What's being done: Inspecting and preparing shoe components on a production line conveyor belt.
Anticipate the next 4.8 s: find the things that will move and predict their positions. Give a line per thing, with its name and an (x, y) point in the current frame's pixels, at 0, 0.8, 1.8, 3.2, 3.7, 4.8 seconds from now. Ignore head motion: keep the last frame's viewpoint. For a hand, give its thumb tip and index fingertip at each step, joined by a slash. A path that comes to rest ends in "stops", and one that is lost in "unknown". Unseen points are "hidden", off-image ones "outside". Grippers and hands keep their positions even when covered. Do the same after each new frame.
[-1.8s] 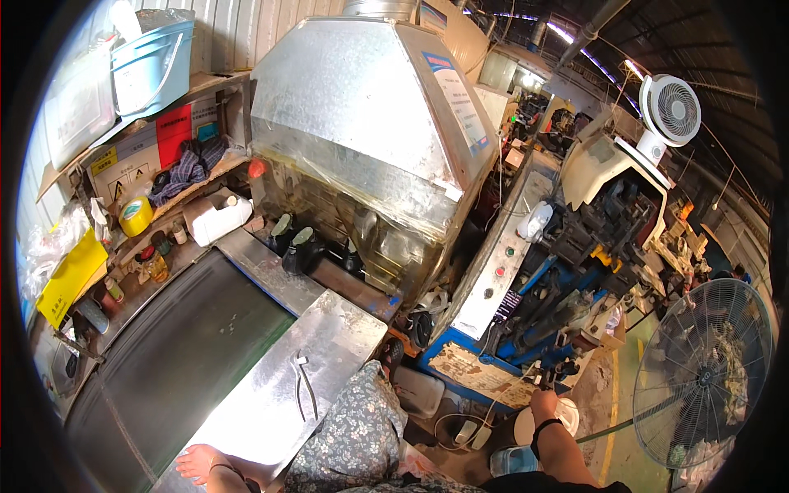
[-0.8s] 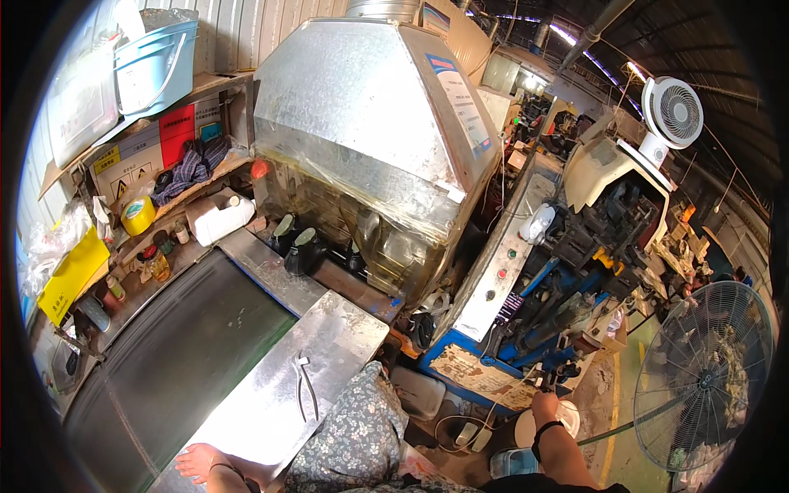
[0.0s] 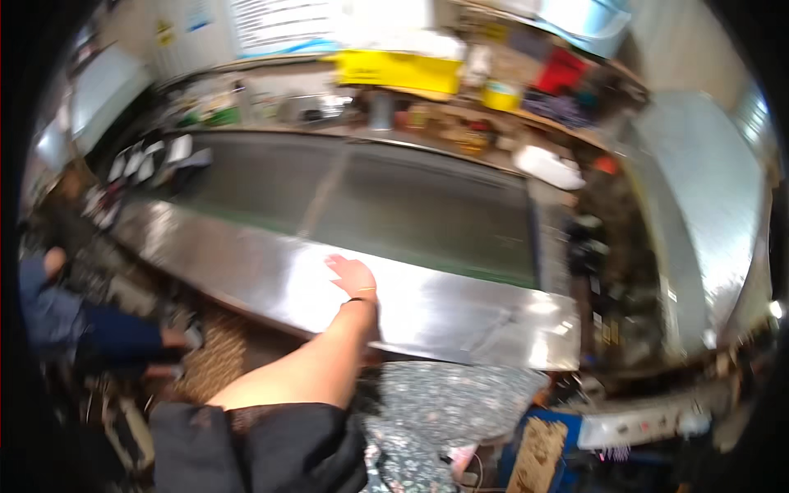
black leather shoe on a last with white insole: hidden (158, 236) (295, 256) (490, 450) (482, 461) (466, 422)
left hand: (352, 266)/(338, 261) (324, 306)/(330, 289) (296, 300)/(275, 263) (484, 426)/(521, 377) (496, 432)/(515, 396) (481, 397)/(496, 371)
right hand: (552, 477)/(552, 474) (454, 429)/(456, 426) (496, 464)/(499, 461) (500, 416)/(523, 402) (510, 453)/(492, 438) (463, 414)/(498, 410)

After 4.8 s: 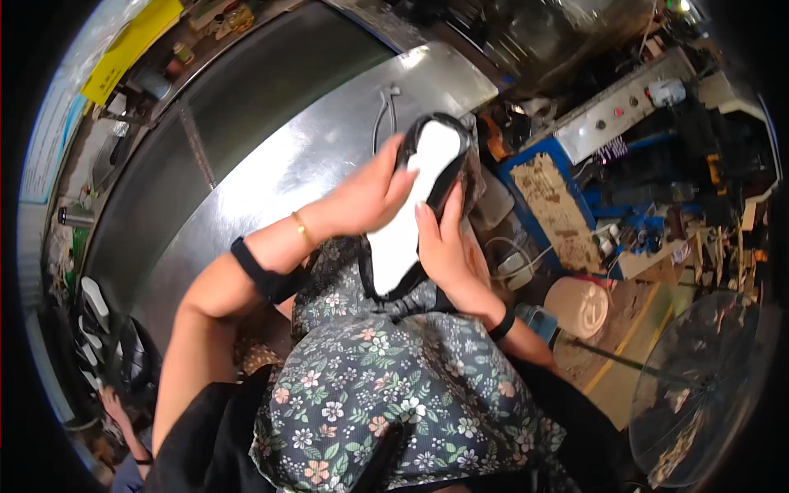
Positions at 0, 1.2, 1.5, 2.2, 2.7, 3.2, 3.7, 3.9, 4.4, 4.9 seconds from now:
black leather shoe on a last with white insole: (413, 207) (422, 212) (423, 216) (475, 254) (450, 29) (461, 8) stops
left hand: (415, 174)/(408, 140) (458, 161)/(463, 137) (458, 171)/(466, 138) (401, 116)/(397, 104) (367, 120)/(368, 103) (371, 125)/(371, 104) (375, 121)/(374, 99) (376, 119)/(376, 98) (364, 119)/(367, 104) (349, 136)/(352, 123)
right hand: (419, 206)/(453, 176) (477, 144)/(453, 137) (464, 172)/(464, 138) (535, 263)/(505, 235) (455, 32)/(474, 16) (408, 15)/(399, 2) (448, 81)/(449, 71) (506, 151)/(507, 140) (583, 277)/(585, 272) (588, 240)/(606, 252)

